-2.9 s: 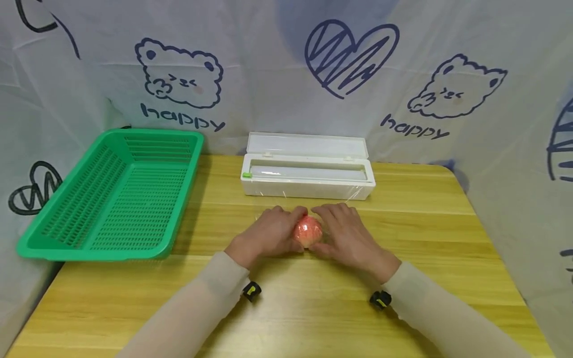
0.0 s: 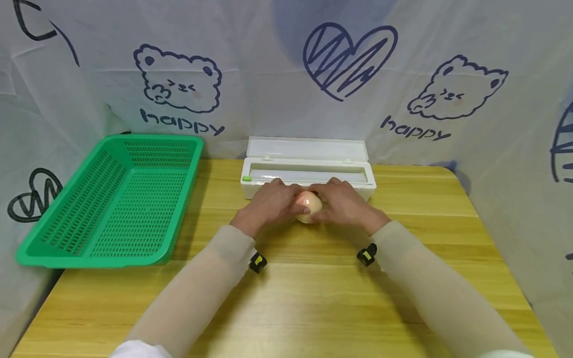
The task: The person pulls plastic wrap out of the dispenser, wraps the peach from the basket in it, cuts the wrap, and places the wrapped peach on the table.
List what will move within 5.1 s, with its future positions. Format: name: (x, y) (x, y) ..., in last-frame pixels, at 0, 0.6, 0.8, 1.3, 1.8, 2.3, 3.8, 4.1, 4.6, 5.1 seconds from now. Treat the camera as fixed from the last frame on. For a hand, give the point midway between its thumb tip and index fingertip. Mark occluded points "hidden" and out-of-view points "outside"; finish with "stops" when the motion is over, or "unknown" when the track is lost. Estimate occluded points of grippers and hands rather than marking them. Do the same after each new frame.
clear plastic wrap sheet: (307, 198) (293, 204) (292, 204) (291, 204) (290, 206) (289, 207) (289, 205) (288, 206) (278, 207) (278, 207)
left hand: (304, 201) (266, 197) (262, 199) (257, 198) (262, 196) (263, 196) (252, 185) (249, 177) stops
right hand: (305, 204) (305, 204) (305, 204) (306, 203) (305, 208) (304, 207) (302, 205) (301, 204) (289, 180) (250, 176)

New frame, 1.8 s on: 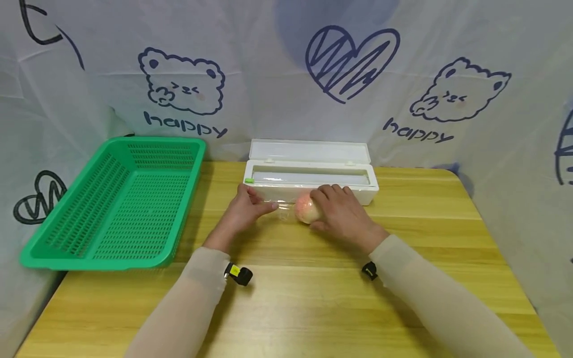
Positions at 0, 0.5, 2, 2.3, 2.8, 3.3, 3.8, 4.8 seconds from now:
clear plastic wrap sheet: (293, 208) (292, 208) (292, 206) (292, 207) (281, 208) stops
small green slide cutter: (249, 180) (249, 180) (249, 180) (249, 180) (249, 180) (248, 180) (251, 181) (327, 183)
left hand: (264, 198) (266, 198) (254, 187) (252, 179) stops
right hand: (308, 210) (306, 209) (304, 207) (303, 206) (291, 182) (252, 178) (253, 183) (324, 185)

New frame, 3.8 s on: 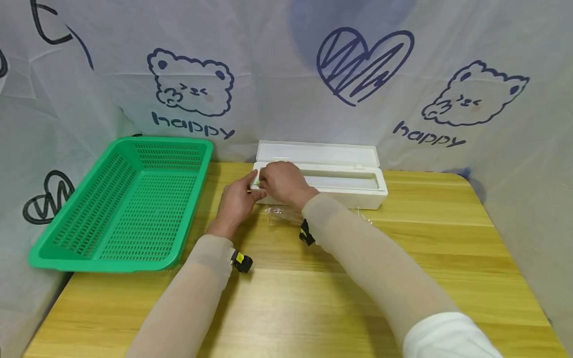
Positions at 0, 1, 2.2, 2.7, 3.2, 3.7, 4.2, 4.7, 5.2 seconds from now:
pink and yellow peach: (319, 215) (319, 215) (318, 214) (314, 229) (317, 243) (315, 240) (314, 240) (316, 241) (312, 238)
clear plastic wrap sheet: (285, 215) (285, 215) (306, 215) (310, 229) (327, 253) (324, 250) (318, 248) (327, 250) (333, 246)
small green slide cutter: (258, 183) (335, 186) (382, 189) stops
left hand: (261, 180) (259, 180) (256, 179) (298, 209) (315, 241) (313, 235) stops
right hand: (260, 185) (332, 188) (316, 214) (311, 225) (310, 237) (315, 227) (313, 237) (313, 234) (326, 216)

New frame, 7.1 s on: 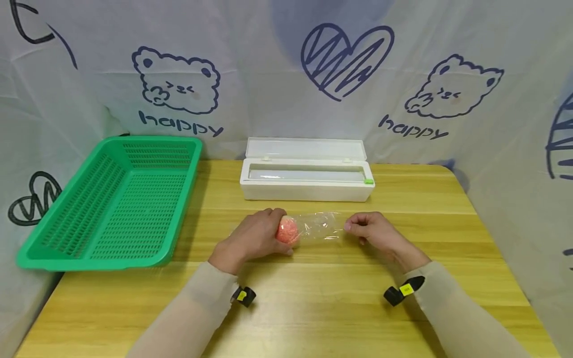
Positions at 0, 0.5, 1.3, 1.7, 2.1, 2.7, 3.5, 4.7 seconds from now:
pink and yellow peach: (286, 231) (283, 229) (303, 244) (315, 251) (320, 253) (322, 256) (309, 234) (300, 229)
clear plastic wrap sheet: (311, 227) (310, 219) (323, 231) (324, 244) (323, 250) (324, 254) (310, 234) (304, 251)
left hand: (286, 231) (283, 229) (304, 242) (313, 250) (315, 249) (318, 253) (307, 230) (301, 223)
right hand: (340, 226) (348, 210) (334, 199) (323, 213) (304, 221) (302, 229) (308, 213) (302, 210)

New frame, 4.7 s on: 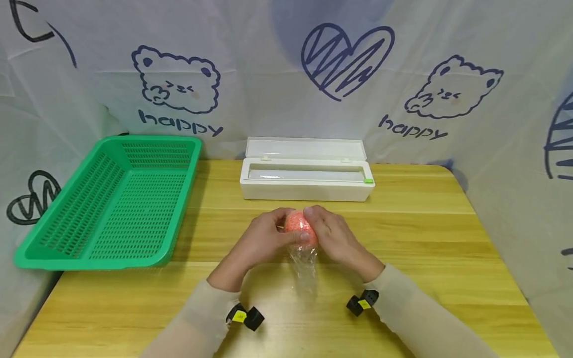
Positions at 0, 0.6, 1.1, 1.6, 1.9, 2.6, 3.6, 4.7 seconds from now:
pink and yellow peach: (300, 229) (279, 229) (271, 226) (269, 227) (274, 230) (292, 246) (312, 253) (302, 245)
clear plastic wrap sheet: (304, 252) (302, 232) (296, 218) (297, 214) (302, 217) (314, 234) (316, 251) (303, 245)
left hand: (300, 223) (281, 224) (275, 218) (272, 219) (276, 223) (295, 240) (310, 249) (306, 232)
right hand: (301, 210) (324, 196) (323, 213) (334, 215) (338, 197) (333, 201) (305, 221) (302, 218)

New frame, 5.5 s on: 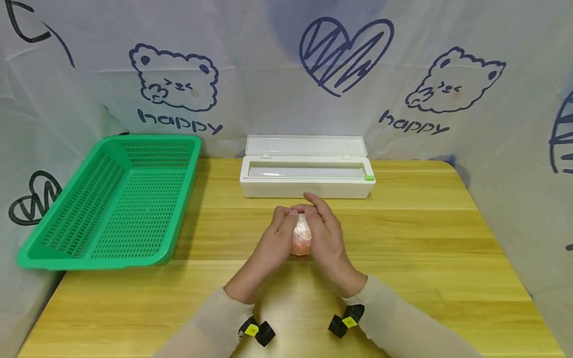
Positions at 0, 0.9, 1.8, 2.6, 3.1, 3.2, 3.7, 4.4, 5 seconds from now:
pink and yellow peach: (302, 235) (301, 233) (298, 237) (299, 231) (304, 226) (310, 222) (297, 228) stops
clear plastic wrap sheet: (302, 233) (301, 231) (298, 235) (299, 230) (304, 226) (310, 221) (297, 227) stops
right hand: (303, 201) (297, 207) (295, 214) (300, 212) (305, 205) (312, 201) (299, 208) (298, 203) (298, 213)

